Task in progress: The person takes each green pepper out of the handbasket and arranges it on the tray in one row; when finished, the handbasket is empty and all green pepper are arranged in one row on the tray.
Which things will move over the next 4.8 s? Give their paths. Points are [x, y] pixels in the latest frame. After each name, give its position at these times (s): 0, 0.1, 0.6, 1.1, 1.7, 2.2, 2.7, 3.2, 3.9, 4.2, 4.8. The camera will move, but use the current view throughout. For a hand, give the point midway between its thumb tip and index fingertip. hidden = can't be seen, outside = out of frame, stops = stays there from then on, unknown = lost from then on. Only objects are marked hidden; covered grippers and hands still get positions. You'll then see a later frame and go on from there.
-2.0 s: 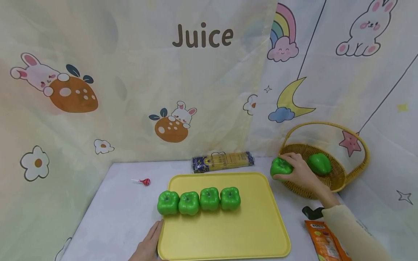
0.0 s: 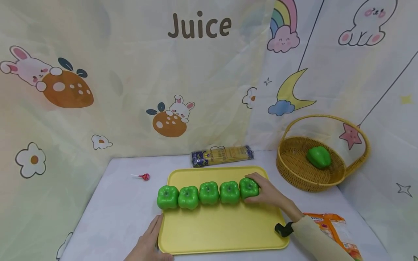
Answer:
green bell pepper: [319, 157] [319, 157] [319, 157] [319, 157] [319, 157] [319, 157] [319, 157] [317, 156] [315, 161] [315, 163] [309, 153]
right hand: [246, 190] [246, 190] [246, 189] [255, 186] [280, 163] [300, 147] [310, 145] [315, 150] [315, 156] [314, 162] [306, 149]

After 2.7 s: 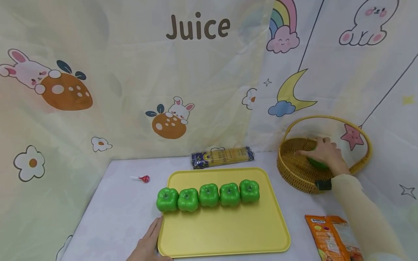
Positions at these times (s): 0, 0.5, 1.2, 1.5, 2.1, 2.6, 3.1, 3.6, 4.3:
green bell pepper: [319, 161] [318, 158] [316, 163] [316, 164] [310, 154] [303, 153] [292, 160] [280, 181] [270, 191]
right hand: [311, 146] [316, 151] [316, 157] [316, 163] [307, 150] [305, 149] [295, 160] [281, 182] [273, 190]

